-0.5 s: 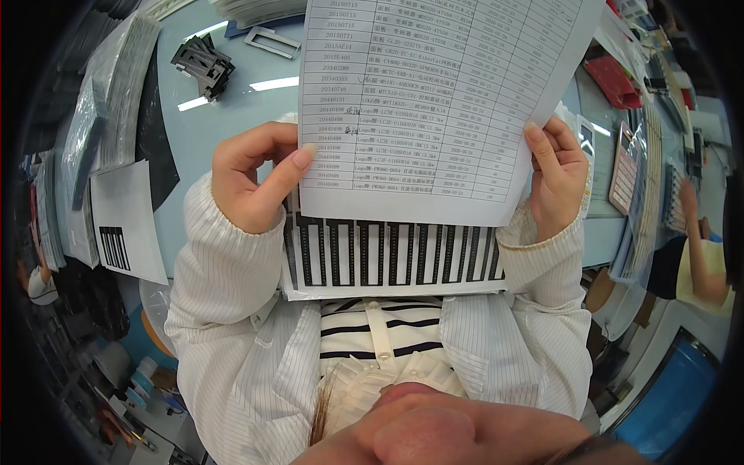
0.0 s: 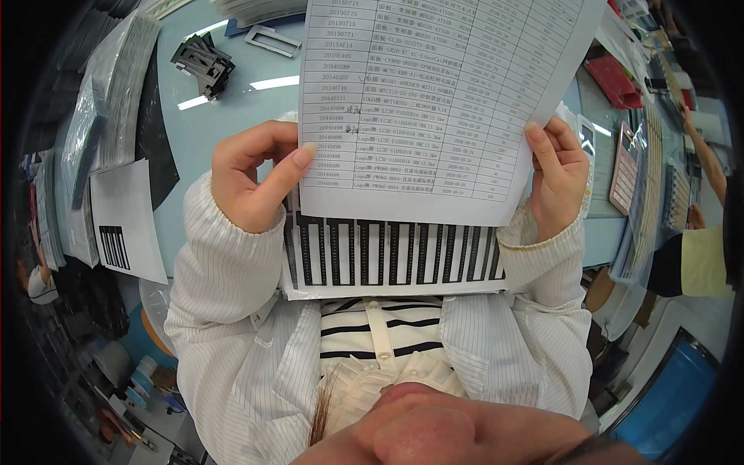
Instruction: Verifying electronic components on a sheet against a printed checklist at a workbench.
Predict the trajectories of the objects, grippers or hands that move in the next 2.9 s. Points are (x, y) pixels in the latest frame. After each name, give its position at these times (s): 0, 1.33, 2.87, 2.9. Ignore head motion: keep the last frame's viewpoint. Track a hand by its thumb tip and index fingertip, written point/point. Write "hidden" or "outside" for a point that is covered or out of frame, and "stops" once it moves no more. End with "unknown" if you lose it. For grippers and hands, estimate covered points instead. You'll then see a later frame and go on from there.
left hand: (306, 155)/(313, 146) (302, 156)/(306, 148) (317, 171)/(309, 174) (318, 173)/(309, 176)

